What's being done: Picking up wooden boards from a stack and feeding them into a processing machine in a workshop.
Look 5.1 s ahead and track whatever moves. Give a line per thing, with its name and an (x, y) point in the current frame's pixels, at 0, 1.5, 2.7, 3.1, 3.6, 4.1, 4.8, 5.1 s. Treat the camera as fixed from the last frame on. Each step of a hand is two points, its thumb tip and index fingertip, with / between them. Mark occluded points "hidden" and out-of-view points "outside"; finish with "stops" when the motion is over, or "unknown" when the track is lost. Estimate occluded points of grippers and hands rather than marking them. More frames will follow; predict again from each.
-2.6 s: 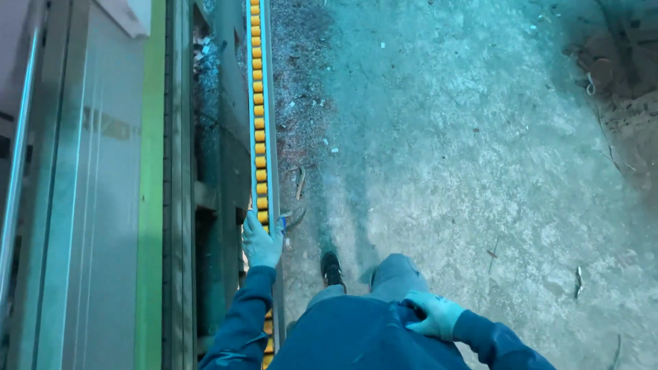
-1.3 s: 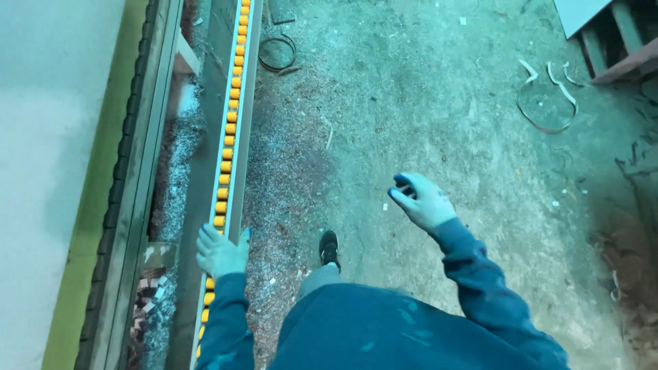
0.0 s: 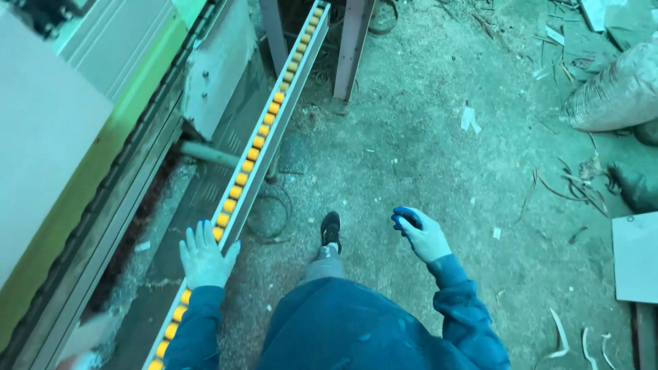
left hand: (241, 245)/(206, 222) (295, 112)/(268, 113) (282, 128)/(258, 129) (283, 127)/(258, 133) stops
right hand: (397, 219)/(394, 210) (323, 36)/(312, 31) (316, 36)/(290, 19) (320, 39)/(287, 23) (316, 36)/(304, 31) stops

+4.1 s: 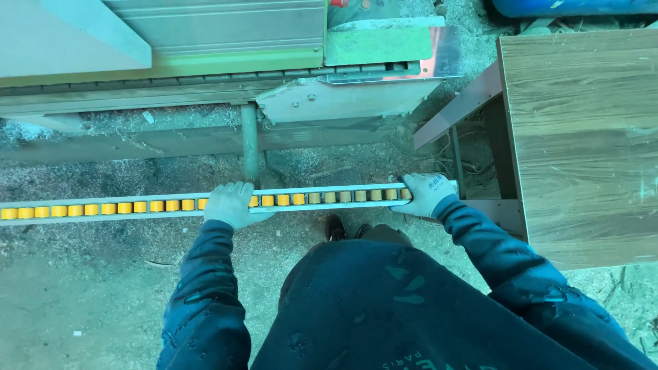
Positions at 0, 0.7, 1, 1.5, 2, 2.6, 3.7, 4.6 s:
left hand: (266, 216)/(249, 192) (268, 216)/(249, 193) (267, 216)/(249, 193) (263, 218)/(249, 194) (264, 217)/(248, 193) (259, 219)/(251, 194) (348, 300)/(325, 292) outside
right hand: (395, 206)/(404, 189) (395, 207)/(405, 190) (393, 206)/(403, 190) (392, 208)/(402, 190) (392, 208)/(401, 190) (393, 210)/(399, 188) (507, 22)/outside outside

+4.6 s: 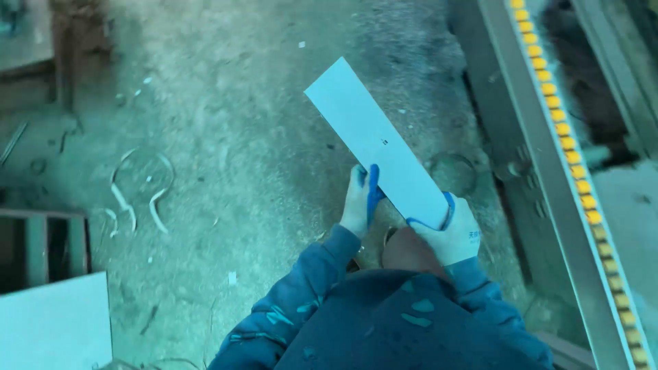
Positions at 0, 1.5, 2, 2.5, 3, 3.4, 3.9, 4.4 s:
white narrow wooden board: (376, 144) outside outside outside outside outside outside hidden
left hand: (383, 164)/(370, 162) outside outside outside outside outside outside outside
right hand: (407, 222)/(439, 191) outside outside outside outside outside outside outside

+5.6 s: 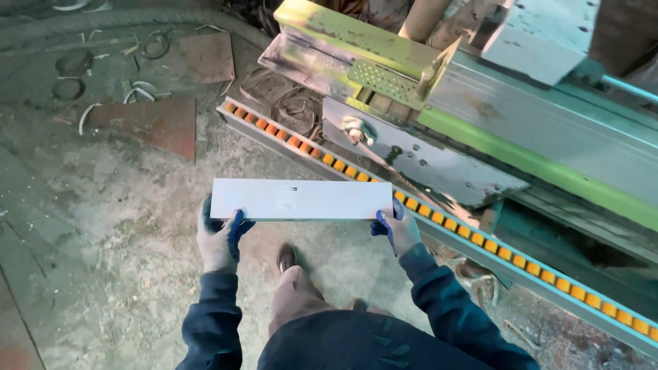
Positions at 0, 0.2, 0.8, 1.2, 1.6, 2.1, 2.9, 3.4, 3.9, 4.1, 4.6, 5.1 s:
white narrow wooden board: (302, 199) (296, 133) (332, 70) (337, 78) (340, 72) (349, 87) (383, 100) hidden hidden hidden hidden hidden
left hand: (238, 208)/(208, 195) (240, 126)/(220, 113) (275, 49)/(270, 49) (286, 73)/(279, 46) (287, 70)/(282, 42) (287, 82)/(284, 72) (331, 104)/(324, 91) (346, 116)/(338, 90) (361, 185)/(365, 163) (393, 225)/(409, 198) (520, 301)/(557, 285) outside
right hand: (377, 209)/(391, 199) (336, 162)/(369, 146) (353, 116)/(378, 121) (326, 112)/(356, 112) (325, 101)/(356, 104) (316, 93)/(340, 106) (358, 113)/(373, 125) (345, 170)/(366, 185) (410, 270)/(423, 282) (445, 323)/(454, 330) outside outside

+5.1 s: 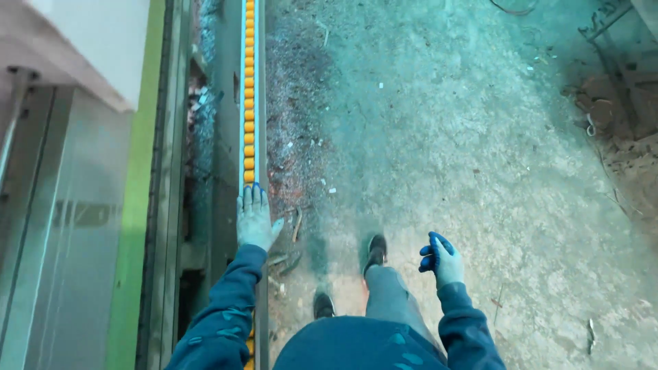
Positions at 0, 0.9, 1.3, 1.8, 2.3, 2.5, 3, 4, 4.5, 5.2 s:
left hand: (284, 222)/(263, 193) (275, 20)/outside outside outside outside outside outside outside outside outside
right hand: (432, 236)/(430, 234) outside outside outside outside outside outside outside stops

